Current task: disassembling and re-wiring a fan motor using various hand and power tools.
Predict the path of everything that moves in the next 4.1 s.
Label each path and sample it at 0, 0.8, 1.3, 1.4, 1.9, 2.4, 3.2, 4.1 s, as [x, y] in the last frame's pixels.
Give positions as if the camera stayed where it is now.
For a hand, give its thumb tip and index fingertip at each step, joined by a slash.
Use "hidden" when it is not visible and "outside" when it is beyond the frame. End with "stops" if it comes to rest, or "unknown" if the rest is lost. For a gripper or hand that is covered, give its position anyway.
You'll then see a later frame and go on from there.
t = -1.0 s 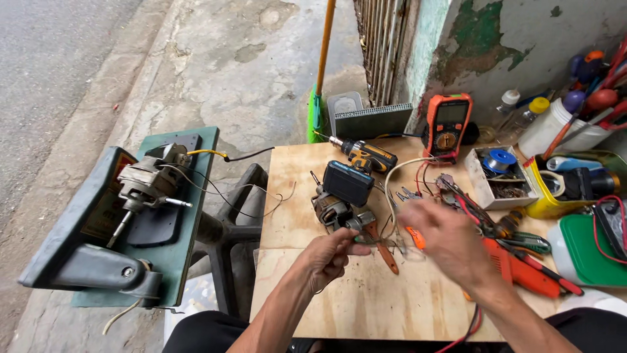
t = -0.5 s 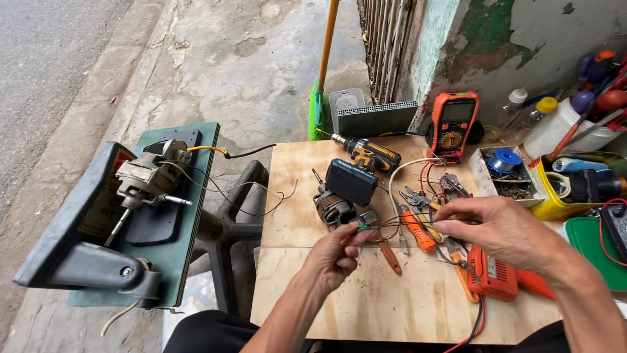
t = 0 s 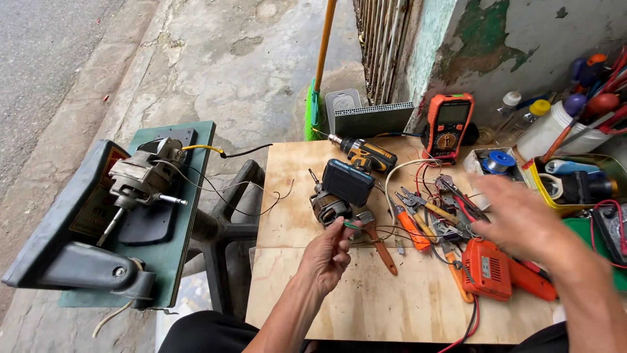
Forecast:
thin wire bundle with green sleeves: [368, 229] [372, 233] [380, 231] [380, 232] [382, 237] [378, 239] [377, 242] [382, 244]
left hand: [343, 217]/[352, 222] [357, 221]/[371, 226] [378, 232]/[374, 233] [378, 232]/[372, 234] [372, 230]/[369, 229] [367, 230]/[364, 232] [356, 234]/[353, 239] [367, 230]/[373, 231]
right hand: [480, 228]/[484, 170] [376, 234]/[379, 246] [388, 226]/[387, 234] [388, 227]/[386, 234] [385, 239]/[383, 230] [386, 246]/[380, 235] [384, 237]/[384, 228] [397, 237]/[388, 237]

